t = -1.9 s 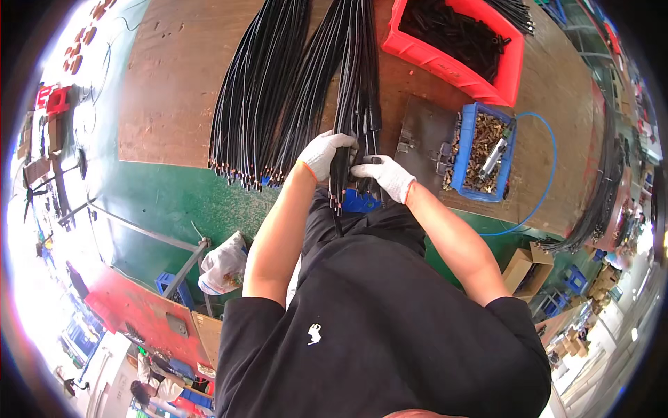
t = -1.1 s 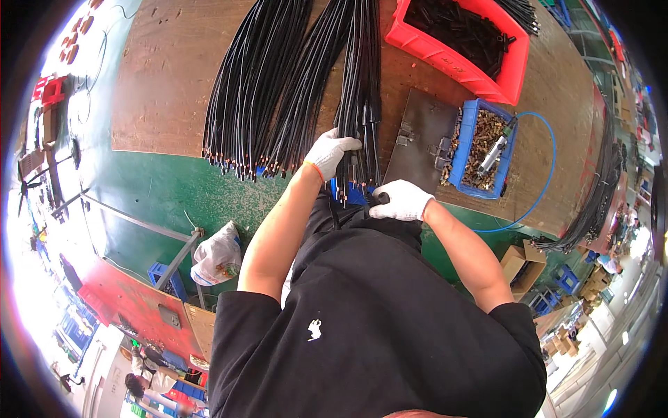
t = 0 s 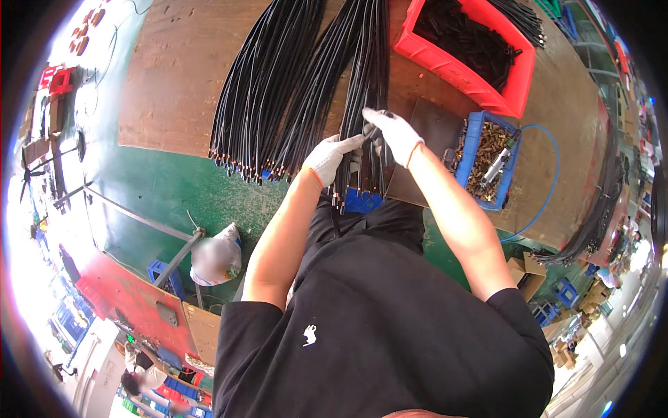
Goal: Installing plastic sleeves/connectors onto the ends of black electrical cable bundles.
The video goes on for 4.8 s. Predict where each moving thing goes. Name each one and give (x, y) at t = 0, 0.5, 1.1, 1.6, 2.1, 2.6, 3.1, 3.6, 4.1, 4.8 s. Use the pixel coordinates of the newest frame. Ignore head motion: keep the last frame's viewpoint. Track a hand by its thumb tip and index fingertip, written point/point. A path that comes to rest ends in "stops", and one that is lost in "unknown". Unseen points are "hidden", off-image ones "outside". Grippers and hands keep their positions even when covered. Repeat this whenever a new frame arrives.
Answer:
handful of black plastic sleeves: (373, 127) (375, 138) (394, 159) (388, 202) (393, 193) (387, 104) (397, 144) (397, 193) (397, 213) (376, 126)
left hand: (362, 139)/(361, 144) (367, 146)/(369, 142) (360, 143)/(362, 144) (370, 147)/(371, 146) (376, 149)/(373, 146) (349, 133)/(353, 143) (364, 142)/(366, 144) (372, 143)/(373, 143) (375, 141)/(374, 143) (361, 137)/(360, 144)
right hand: (369, 112)/(370, 125) (374, 128)/(370, 135) (379, 160)/(376, 154) (379, 215)/(379, 200) (377, 198)/(375, 198) (372, 99)/(378, 107) (387, 136)/(385, 139) (395, 204)/(391, 190) (396, 226)/(392, 211) (374, 118)/(379, 111)

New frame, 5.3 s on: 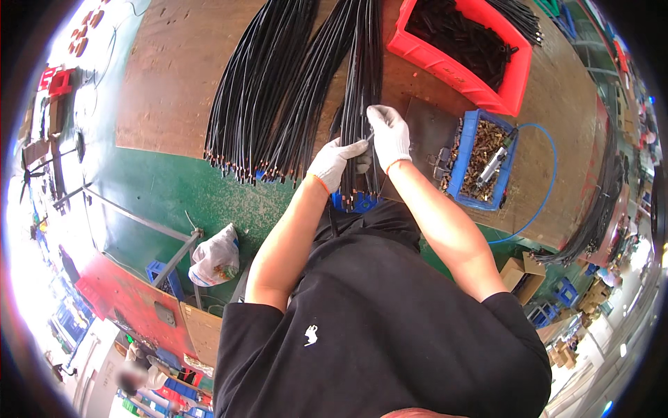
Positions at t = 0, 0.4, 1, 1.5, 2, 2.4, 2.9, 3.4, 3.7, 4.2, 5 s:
handful of black plastic sleeves: (371, 134) (367, 157) (383, 197) (379, 196) (368, 119) (366, 135) (377, 150) (369, 184) (372, 202) (376, 208) (363, 179)
left hand: (365, 140)/(367, 143) (356, 137)/(357, 144) (365, 146)/(364, 144) (369, 146)/(368, 143) (346, 135)/(349, 143) (356, 138)/(360, 140) (351, 137)/(353, 138) (354, 139)/(354, 138) (357, 140)/(357, 139) stops
right hand: (371, 111)/(373, 111) (365, 166)/(360, 158) (378, 209)/(377, 192) (372, 202)/(371, 194) (363, 104)/(365, 104) (374, 122)/(371, 111) (380, 146)/(378, 144) (368, 198)/(365, 187) (370, 217)/(366, 198) (373, 225)/(372, 200) (356, 185)/(357, 178)

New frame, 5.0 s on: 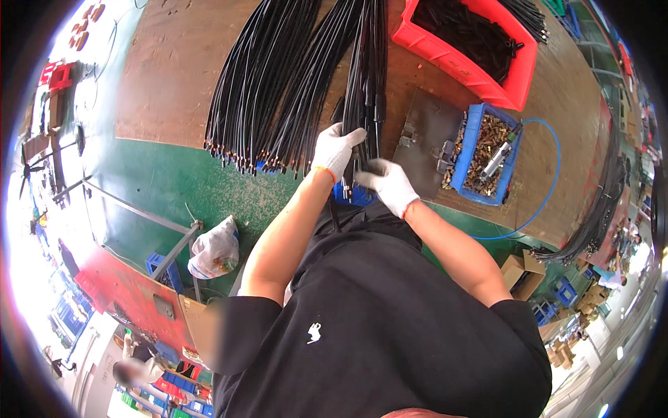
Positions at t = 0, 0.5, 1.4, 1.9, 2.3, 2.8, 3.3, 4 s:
bundle of black cables with copper tips: (364, 88) (349, 80) (344, 59) (342, 56) (344, 55) (342, 56) (342, 54) (372, 61)
handful of black plastic sleeves: hidden hidden hidden hidden hidden (447, 8) (477, 21) (406, 113)
left hand: (363, 130)/(361, 133) (338, 124)/(335, 132) (331, 132)/(323, 137) (333, 135)/(320, 142) (336, 136)/(322, 143) (337, 137)/(324, 143) (338, 133)/(324, 140) (383, 126)/(377, 125)
right hand: (360, 175)/(360, 169) (362, 86)/(367, 92) (471, 48)/(485, 36) (418, 11)/(453, 2) outside/(467, 9) (435, 11)/(453, 3) (470, 23)/(478, 13) (404, 118)/(402, 100)

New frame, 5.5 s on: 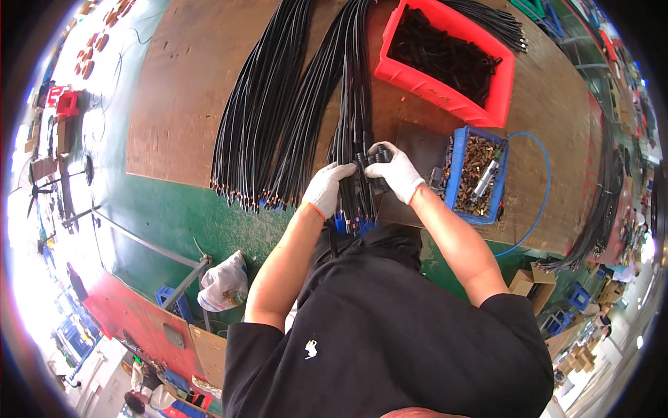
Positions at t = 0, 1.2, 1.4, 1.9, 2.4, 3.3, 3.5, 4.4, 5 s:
bundle of black cables with copper tips: (353, 111) (355, 120) (352, 118) (349, 113) (351, 115) (354, 119) (350, 118) (352, 128) (353, 124)
handful of black plastic sleeves: (378, 163) (408, 217) (395, 193) (385, 133) (389, 171) (383, 187) (386, 194) (390, 215) (385, 205)
left hand: (353, 166)/(359, 166) (377, 169)/(373, 168) (371, 167)/(370, 170) (348, 162)/(348, 171) (356, 162)/(357, 164) (344, 162)/(351, 166) (342, 165)/(342, 168) (352, 165)/(350, 169) (365, 169)/(362, 167)
right hand: (371, 172)/(373, 157) (400, 222)/(400, 208) (386, 193)/(389, 180) (378, 119)/(381, 118) (385, 155)/(386, 146) (372, 193)/(374, 175) (377, 202)/(379, 183) (384, 231)/(385, 211) (377, 221)/(378, 202)

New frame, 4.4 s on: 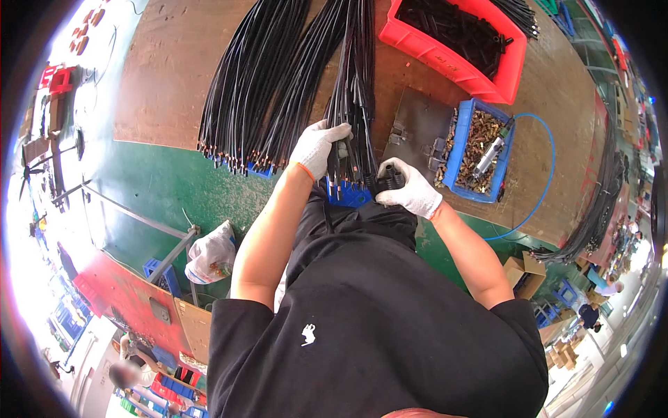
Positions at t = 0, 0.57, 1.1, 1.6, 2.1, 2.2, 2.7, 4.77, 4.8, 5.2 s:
handful of black plastic sleeves: (389, 182) (384, 172) (365, 102) (373, 121) (404, 128) (400, 126) (381, 147) (378, 120) (378, 121) (387, 140)
left hand: (351, 126)/(349, 130) (365, 131)/(361, 129) (338, 125)/(342, 132) (351, 126)/(357, 129) (365, 137)/(361, 136) (362, 136)/(358, 136) (350, 130)/(351, 131) (370, 135)/(365, 135) (368, 135)/(364, 134) (334, 122)/(352, 130)
right hand: (382, 199)/(384, 177) (375, 187)/(376, 168) (354, 110)/(363, 101) (364, 125)/(369, 110) (388, 127)/(395, 123) (386, 131)/(393, 118) (373, 160)/(372, 142) (367, 115)/(368, 114) (369, 117)/(369, 116) (380, 136)/(376, 131)

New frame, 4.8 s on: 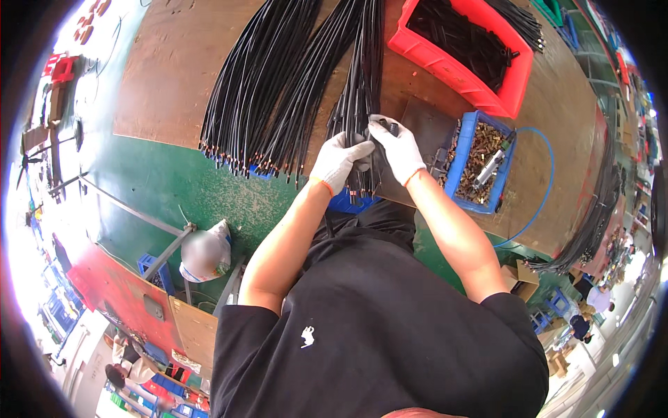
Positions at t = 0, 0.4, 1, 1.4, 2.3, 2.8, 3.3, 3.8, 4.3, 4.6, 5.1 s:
handful of black plastic sleeves: (384, 130) (391, 149) (394, 171) (390, 191) (372, 154) (379, 125) (401, 186) (392, 180) (366, 139) (382, 110) (370, 135)
left hand: (374, 143)/(369, 142) (339, 128)/(357, 137) (344, 131)/(358, 142) (365, 139)/(365, 144) (359, 136)/(360, 142) (349, 133)/(357, 142) (362, 130)/(368, 137) (380, 136)/(381, 146) (374, 163)/(374, 160) (366, 163)/(350, 149) (372, 148)/(371, 145)
right hand: (375, 125)/(375, 123) (385, 144)/(381, 139) (385, 180)/(384, 165) (387, 203)/(384, 183) (364, 159)/(364, 152) (376, 111)/(370, 108) (395, 195)/(396, 180) (384, 189)/(385, 182) (354, 124)/(357, 127) (383, 81)/(378, 88) (372, 125)/(372, 111)

